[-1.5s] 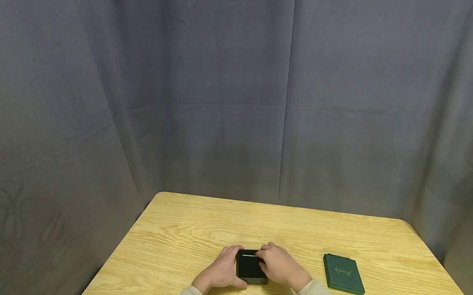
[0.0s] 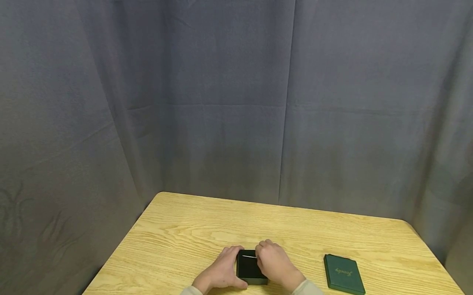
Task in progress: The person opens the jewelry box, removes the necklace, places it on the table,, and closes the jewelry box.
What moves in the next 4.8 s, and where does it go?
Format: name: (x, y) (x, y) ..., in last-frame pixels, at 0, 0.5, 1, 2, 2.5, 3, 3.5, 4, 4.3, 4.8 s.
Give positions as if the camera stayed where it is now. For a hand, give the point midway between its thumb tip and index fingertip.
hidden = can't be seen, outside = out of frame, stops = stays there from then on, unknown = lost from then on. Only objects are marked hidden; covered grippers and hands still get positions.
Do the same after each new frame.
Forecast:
right hand: (258, 252) (259, 251) (258, 249) (256, 245) (257, 245) (257, 245) (256, 247) (256, 246) (258, 243) (258, 241)

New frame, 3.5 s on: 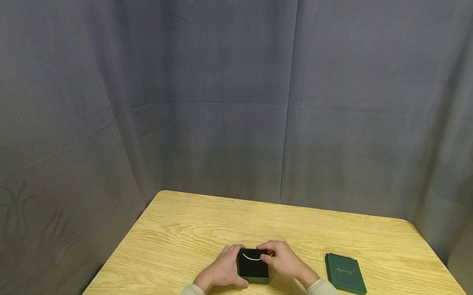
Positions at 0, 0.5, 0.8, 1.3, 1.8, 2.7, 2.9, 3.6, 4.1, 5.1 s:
thin silver necklace: (253, 259) (252, 258) (253, 255) (254, 252) (254, 248) stops
left hand: (249, 258) (249, 258) (250, 258) (249, 256) (250, 255) (246, 245) (245, 243) (246, 248) (249, 248) (251, 245)
right hand: (257, 246) (257, 244) (259, 242) (259, 240) (260, 235) (260, 236) (260, 236) (259, 236) (262, 238) (260, 241)

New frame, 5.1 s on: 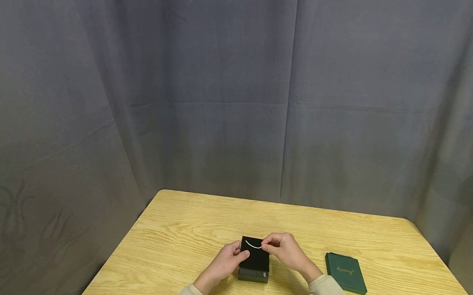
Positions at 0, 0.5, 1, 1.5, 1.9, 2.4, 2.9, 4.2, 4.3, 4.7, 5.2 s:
thin silver necklace: (254, 247) (255, 242) (256, 240) (257, 239) (260, 237) (262, 236) (265, 233) (273, 233) (274, 233) (275, 232) (278, 230)
right hand: (260, 241) (263, 237) (264, 235) (266, 233) (271, 229) (274, 227) (279, 222) (293, 221) (294, 222) (299, 220) (303, 216)

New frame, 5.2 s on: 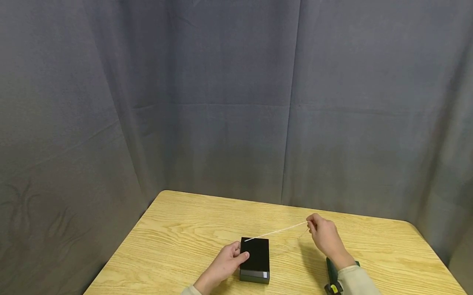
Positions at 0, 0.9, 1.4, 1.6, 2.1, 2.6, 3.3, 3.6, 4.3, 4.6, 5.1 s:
thin silver necklace: (279, 231) (283, 234) (284, 236) (285, 237) (285, 238) (286, 239) (287, 242) (287, 242) (332, 231) (324, 230) (322, 222)
black square foam insert: (254, 255) (255, 256) (256, 258) (256, 259) (257, 262) (258, 266) (258, 269) (259, 270) (253, 264) stops
left hand: (249, 247) (250, 247) (248, 250) (248, 251) (247, 252) (249, 255) (252, 257) (253, 258) (242, 254) stops
right hand: (304, 218) (312, 219) (312, 224) (312, 224) (313, 224) (314, 224) (313, 224) (314, 224) (329, 220) (323, 223) (312, 234)

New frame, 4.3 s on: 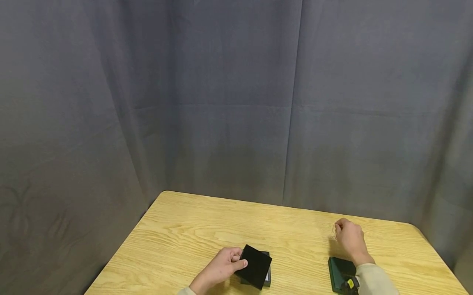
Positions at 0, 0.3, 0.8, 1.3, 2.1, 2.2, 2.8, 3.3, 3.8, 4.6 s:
thin silver necklace: (334, 234) (327, 232) (324, 225) stops
black square foam insert: (254, 266) (254, 265) (254, 263) (254, 260) (252, 256) (252, 256) (255, 255) stops
left hand: (242, 257) (241, 255) (241, 254) (242, 252) (247, 250) (247, 250) (248, 249) (248, 249) (250, 249) (252, 247)
right hand: (331, 222) (325, 225) (314, 237) (311, 241) (305, 242) (302, 241) (284, 236) (275, 232) (270, 236) (262, 239)

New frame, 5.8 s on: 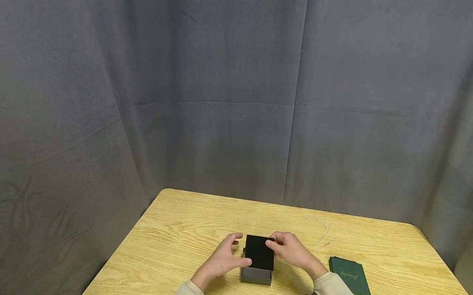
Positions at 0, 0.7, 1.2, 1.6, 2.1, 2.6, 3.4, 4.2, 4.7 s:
black square foam insert: (259, 252) (261, 252) (260, 253) (262, 253) (262, 255) (261, 258) (260, 261) (258, 262) (256, 263)
left hand: (248, 240) (249, 254) stops
right hand: (266, 239) (268, 239) (268, 239) (269, 240) (268, 241) (266, 244) (266, 247) (264, 248) (263, 249)

